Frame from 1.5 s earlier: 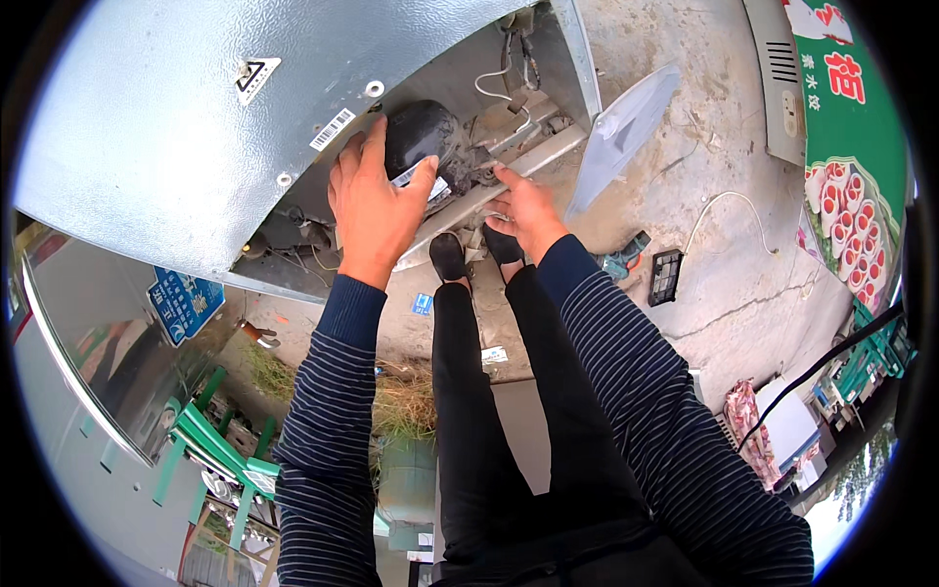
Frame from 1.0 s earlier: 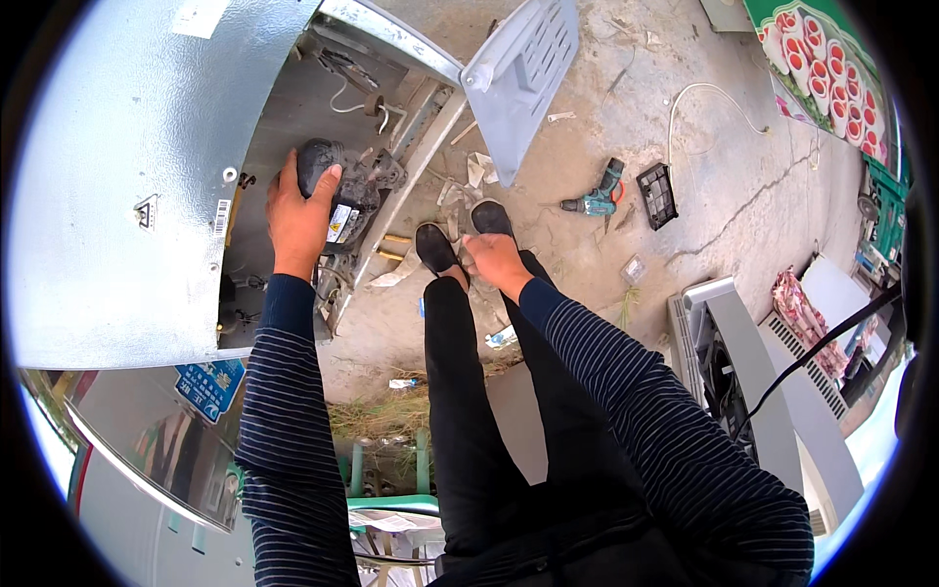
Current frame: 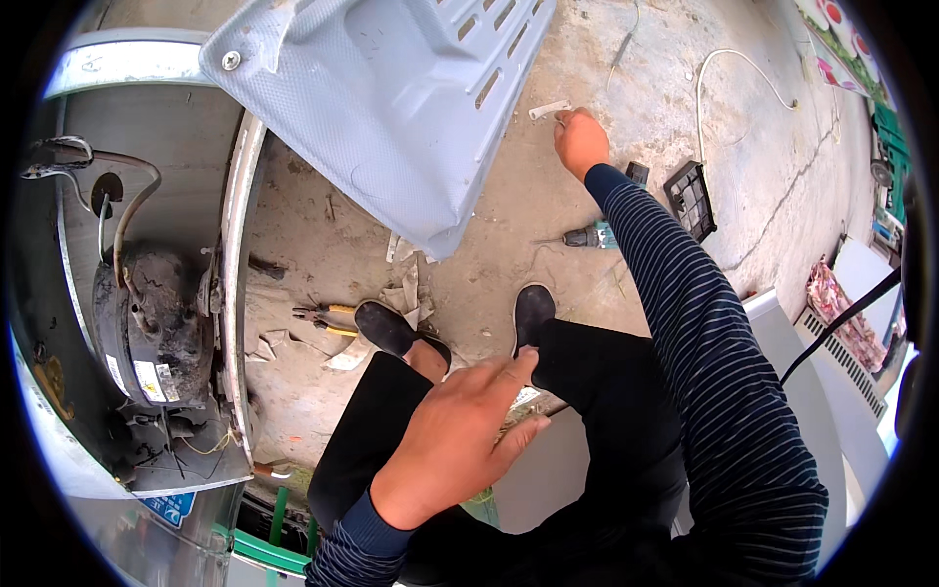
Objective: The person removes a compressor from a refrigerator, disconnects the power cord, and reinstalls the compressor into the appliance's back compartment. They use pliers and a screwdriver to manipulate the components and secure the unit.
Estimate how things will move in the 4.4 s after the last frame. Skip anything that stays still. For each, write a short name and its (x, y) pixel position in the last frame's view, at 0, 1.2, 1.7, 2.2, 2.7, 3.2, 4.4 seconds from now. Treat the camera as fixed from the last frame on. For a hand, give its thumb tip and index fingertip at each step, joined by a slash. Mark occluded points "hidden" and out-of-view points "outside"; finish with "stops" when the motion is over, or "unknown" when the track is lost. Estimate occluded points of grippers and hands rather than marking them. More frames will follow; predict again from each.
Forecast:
black compressor: (153, 326) (141, 328) (145, 332) (144, 330) (143, 331) (148, 335) (160, 264)
flat metal mounting clip: (549, 109) (179, 278) (211, 198) (219, 210) (197, 276) (194, 307) (195, 296)
left hand: (536, 411)/(527, 358) (244, 328)/(120, 287) (238, 322)/(122, 297) (239, 321)/(122, 295) (237, 320)/(122, 299) (238, 322)/(118, 308) (109, 224)/(115, 229)
right hand: (560, 131)/(559, 125) (206, 218)/(194, 203) (216, 154)/(219, 148) (217, 176)/(229, 155) (210, 249)/(196, 226) (219, 270)/(205, 262) (255, 242)/(203, 276)

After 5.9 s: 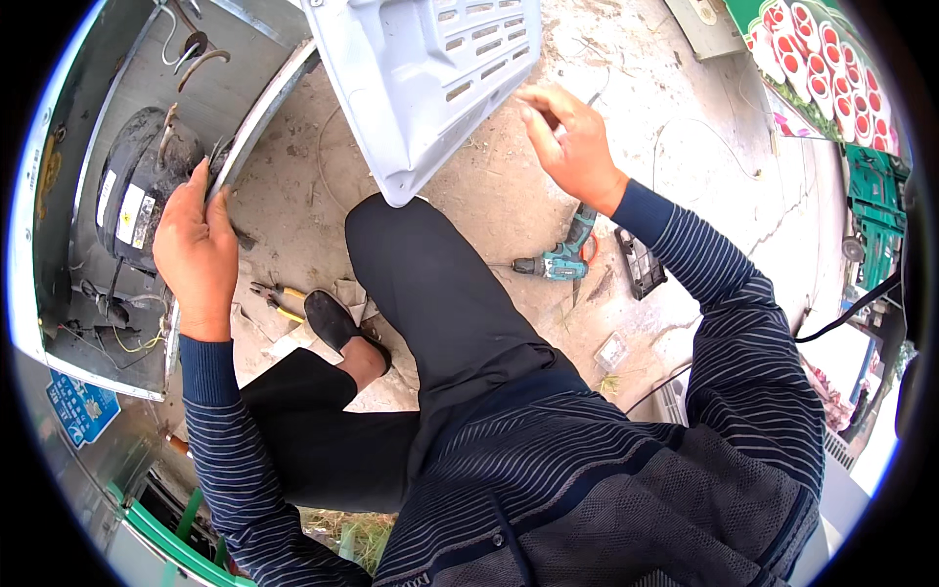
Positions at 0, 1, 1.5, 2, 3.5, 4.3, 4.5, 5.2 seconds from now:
yellow-handled pliers: (277, 299) (277, 299) (245, 303) (259, 300) (154, 201) (201, 138) (229, 92) (318, 158)
flat metal mounting clip: (217, 156) (215, 160) (191, 168) (193, 164) (202, 167) (197, 173) (197, 170) (198, 165)
left hand: (216, 193)/(205, 163) (221, 194)/(207, 168) (236, 203)/(221, 162) (243, 186)/(223, 158) (240, 187)/(233, 156) (239, 193)/(229, 164) (246, 195)/(231, 159) (288, 311)/(274, 284)
right hand: (530, 116)/(522, 96) (423, 281)/(430, 279) (300, 313)/(278, 289) (300, 275)/(287, 253) (293, 114)/(303, 93) (321, 51)/(296, 41) (307, 12)/(290, 7) (453, 106)/(442, 83)

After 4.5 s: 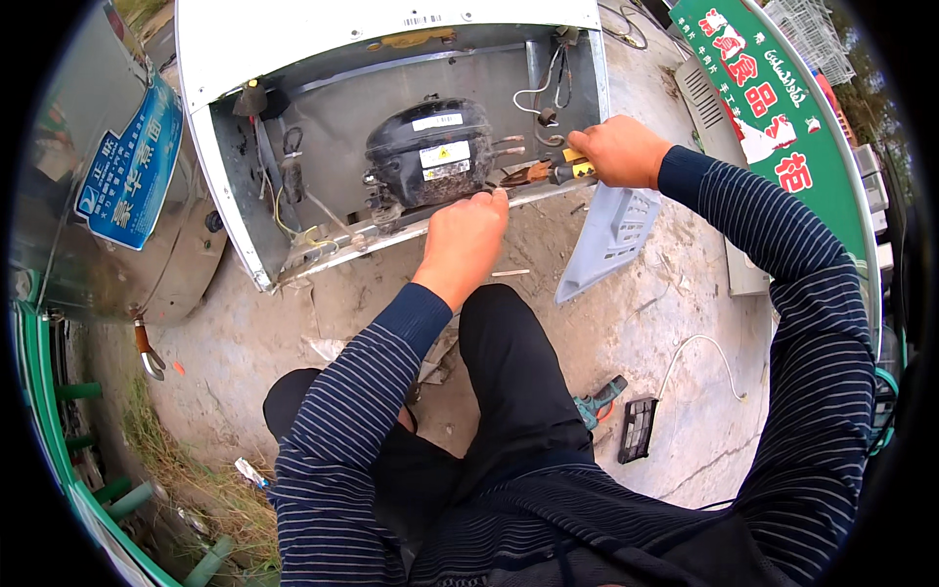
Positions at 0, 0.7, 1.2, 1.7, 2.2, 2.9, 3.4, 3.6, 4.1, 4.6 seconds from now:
yellow-handled pliers: (560, 169) (607, 247) (578, 382) hidden hidden hidden hidden hidden hidden hidden
flat metal mounting clip: hidden hidden hidden hidden (447, 326) (397, 249) (366, 198) (371, 204) stops
left hand: (489, 224)/(496, 195) (459, 318)/(456, 293) (403, 308)/(394, 306) (442, 319)/(436, 314) (429, 328)/(424, 322) (355, 196)/(353, 196) (334, 197)/(337, 197) (336, 198)/(336, 203) (341, 214)/(338, 213) (348, 223)/(346, 224)
right hand: (597, 161)/(590, 149) (638, 262)/(642, 249) (574, 405)/(584, 378) (604, 413)/(607, 403) (559, 354)/(556, 343) (534, 379)/(528, 368) (530, 383)/(525, 373) (531, 381)/(527, 370) (534, 380)/(530, 370) (523, 376)/(520, 366)

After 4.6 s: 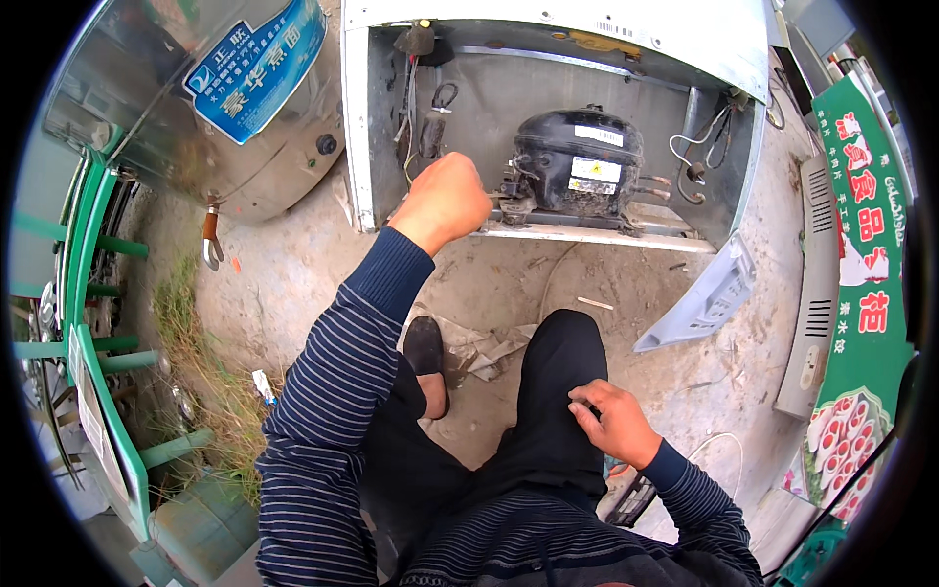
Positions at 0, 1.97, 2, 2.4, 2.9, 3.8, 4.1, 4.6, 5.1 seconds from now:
black compressor: (578, 164) (553, 162) (554, 162) (554, 158) (575, 161) stops
yellow-handled pliers: hidden hidden hidden hidden (575, 454) (556, 460) (566, 457) (609, 338) (555, 284)
flat metal mounting clip: (497, 195) (509, 207) (511, 206) (508, 208) (500, 203) (482, 203) (501, 201) (511, 205) (512, 217)
left hand: (469, 198)/(466, 198) (513, 242)/(511, 209) (514, 241)/(512, 210) (509, 240)/(509, 218) (504, 232)/(502, 214) (483, 226)/(479, 206) (504, 234)/(495, 212) (517, 236)/(503, 213) (512, 252)/(507, 230)
right hand: (576, 410)/(577, 399) (556, 137)/(579, 109) (557, 137)/(579, 109) (556, 141)/(581, 109) (579, 415)/(594, 395) (539, 467)/(566, 465) (557, 456)/(565, 463) (599, 353)/(585, 309) (579, 264)/(535, 276)

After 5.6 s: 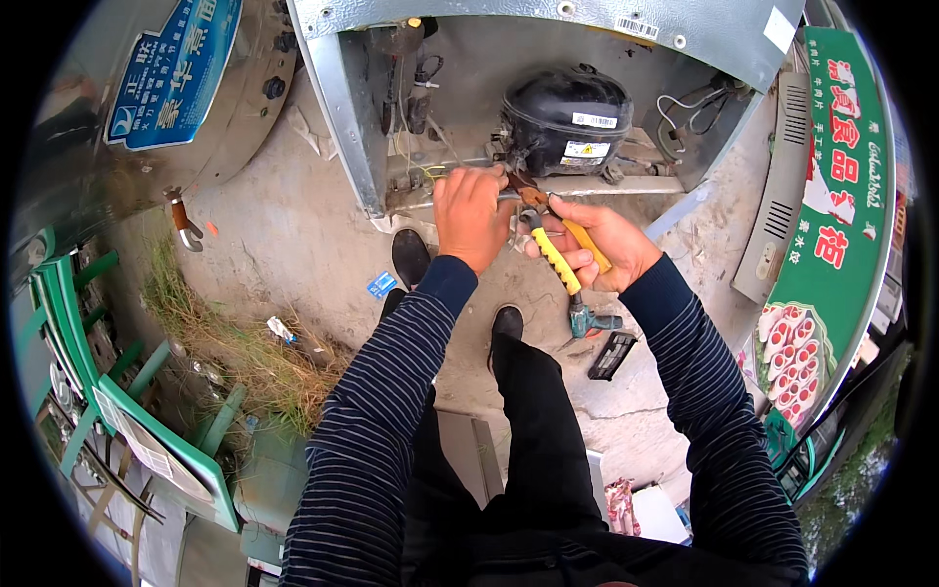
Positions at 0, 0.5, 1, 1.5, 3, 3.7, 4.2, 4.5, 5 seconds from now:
yellow-handled pliers: (550, 229) (553, 240) (562, 219) (554, 213) (635, 265) (645, 258) stops
bent copper pipe: (668, 138) (668, 138) (668, 138) (668, 138) (668, 138) (668, 138) (653, 144) (644, 143) (647, 134)
left hand: (507, 206)/(503, 185) (507, 213)/(503, 186) (505, 210)/(501, 181) (495, 211)/(498, 185) (488, 183)/(486, 193) (659, 125)/(642, 104) (666, 141)/(622, 131) (658, 141)/(615, 121) (657, 146)/(615, 123)
right hand: (556, 196)/(532, 229) (552, 199)/(536, 242) (539, 212)/(585, 235) (567, 221)/(607, 235) (651, 287)/(651, 287) (664, 165)/(640, 170) (639, 134)/(635, 141) (640, 132)/(631, 141) (642, 135)/(610, 144)

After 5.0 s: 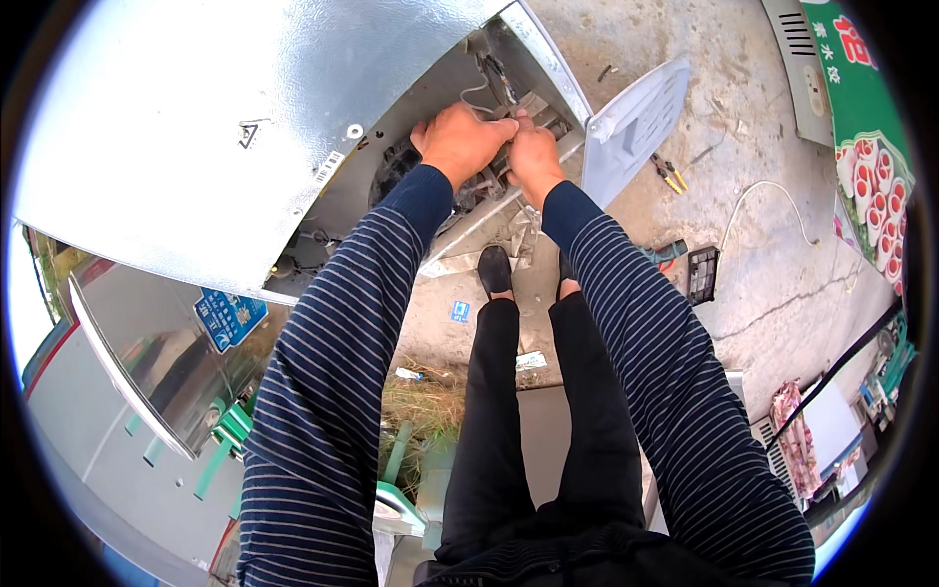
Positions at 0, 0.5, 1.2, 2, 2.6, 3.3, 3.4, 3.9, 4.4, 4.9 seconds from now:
bent copper pipe: (515, 112) (514, 116) (521, 120) (504, 130) (517, 122) (515, 125) (515, 124) (520, 129) stops
left hand: (516, 128)/(477, 132) (511, 132)/(474, 122) (522, 129)/(488, 125) (450, 104)/(440, 103) (502, 111)/(476, 124) (509, 123)/(488, 123) (511, 121)/(491, 121) (514, 126)/(503, 134) (484, 112)/(474, 125) (479, 367)/(481, 365)
right hand: (521, 108)/(504, 137) (528, 112)/(514, 142) (535, 119)/(517, 147) (590, 298)/(591, 314) (524, 150)/(530, 155) (500, 157)/(521, 161) (495, 158)/(520, 164) (494, 166)/(519, 166) (572, 267)/(575, 267) (597, 337)/(596, 338)

